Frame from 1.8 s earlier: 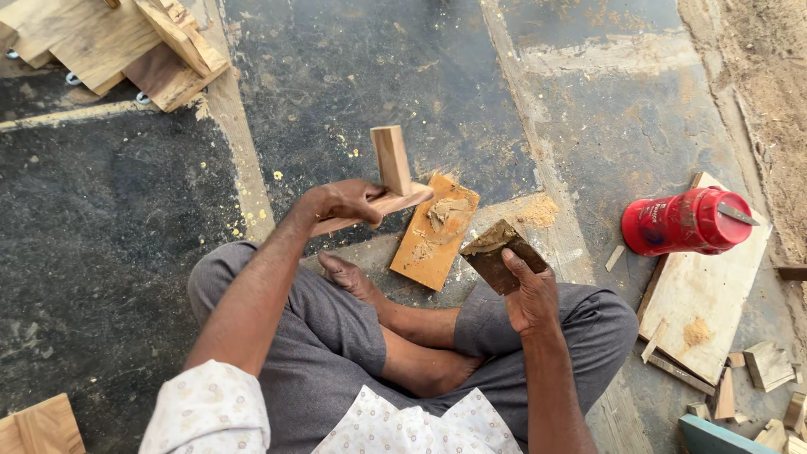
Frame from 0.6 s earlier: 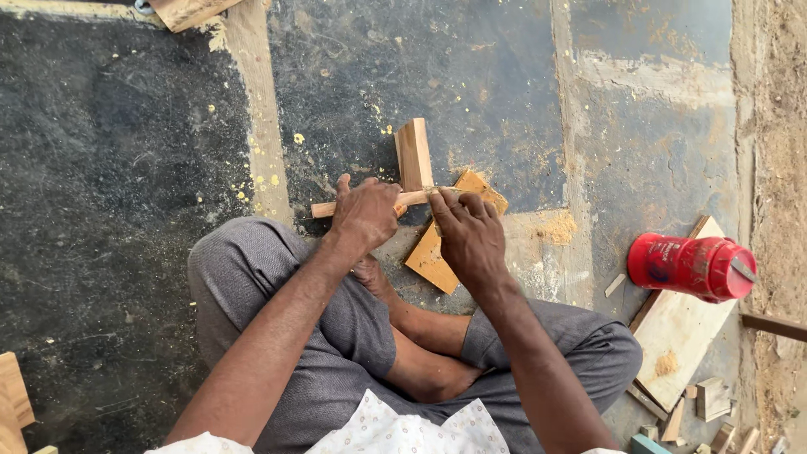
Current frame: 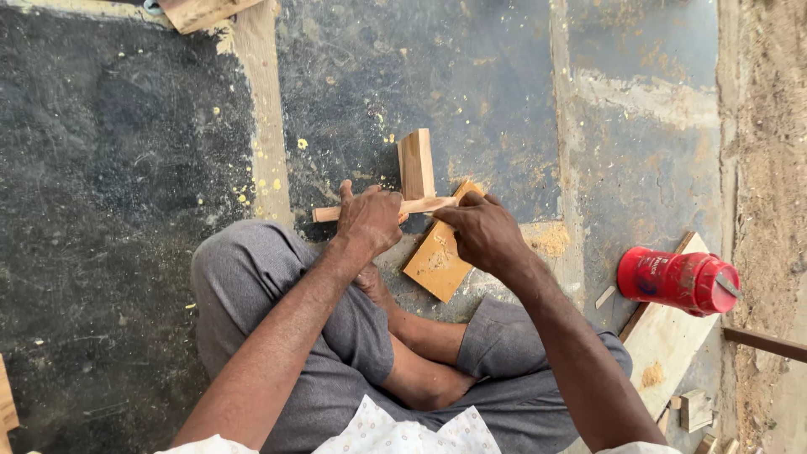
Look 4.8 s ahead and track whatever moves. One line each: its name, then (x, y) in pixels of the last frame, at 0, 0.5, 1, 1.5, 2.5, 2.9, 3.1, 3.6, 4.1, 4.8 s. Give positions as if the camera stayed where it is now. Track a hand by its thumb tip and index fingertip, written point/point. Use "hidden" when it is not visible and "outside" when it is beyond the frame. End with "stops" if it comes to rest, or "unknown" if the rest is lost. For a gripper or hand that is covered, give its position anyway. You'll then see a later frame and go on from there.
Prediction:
small wooden wall shelf: (409, 199) (410, 198) (385, 200) (396, 222) (395, 214) (390, 209) (384, 206) (403, 226) (383, 214) (388, 211)
flat metal putty scraper: (446, 214) (469, 216) (497, 279) (424, 245) (426, 236) (412, 203) (419, 203) (474, 228) (425, 231) (425, 200)
left hand: (393, 227)/(394, 212) (389, 214)/(396, 184) (344, 203)/(344, 198) (367, 255)/(379, 230) (374, 252)/(377, 236) (381, 250)/(382, 234) (380, 250)/(382, 234) (381, 226)/(315, 162) (338, 160)/(307, 139) (375, 175)/(353, 141)
right hand: (459, 224)/(437, 209) (481, 228)/(465, 219) (493, 276)/(492, 260) (425, 240)/(424, 242) (424, 226)/(423, 220) (415, 193)/(413, 194) (413, 190)/(409, 184) (480, 214)/(478, 203) (429, 228)/(426, 222) (435, 192)/(438, 184)

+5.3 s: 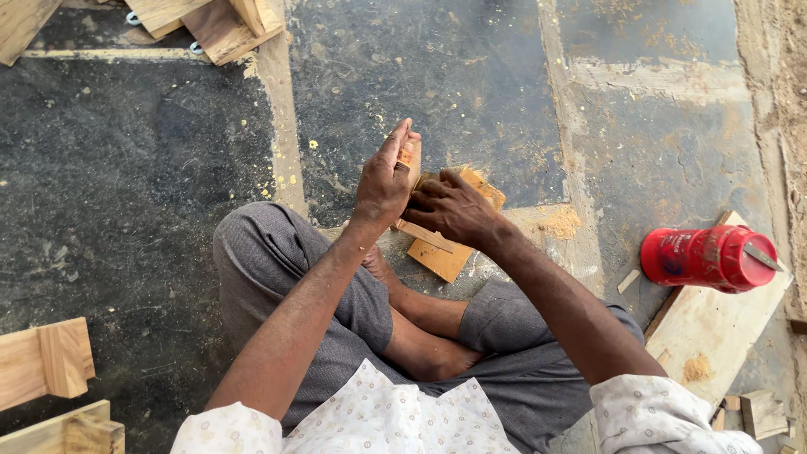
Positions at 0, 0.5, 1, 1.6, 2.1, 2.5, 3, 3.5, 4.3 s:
small wooden wall shelf: (414, 183) (410, 179) (423, 214) (417, 207) (424, 192) (453, 229) (339, 195) outside outside
flat metal putty scraper: (424, 187) (417, 194) hidden hidden (594, 231) (528, 200) (566, 162) hidden hidden
left hand: (407, 147)/(404, 120) (401, 149)/(403, 116) (413, 158)/(414, 114) (411, 168)/(414, 126) (395, 183)/(386, 148) (394, 328)/(377, 284) (282, 278)/(178, 233) outside outside
right hand: (428, 221)/(407, 214) (425, 225)/(404, 220) (445, 231)/(439, 238) (419, 249)/(435, 249) (589, 229)/(594, 209) (552, 209)/(545, 190) (584, 170)/(583, 139) (349, 212)/(325, 204) (367, 186)/(300, 171)

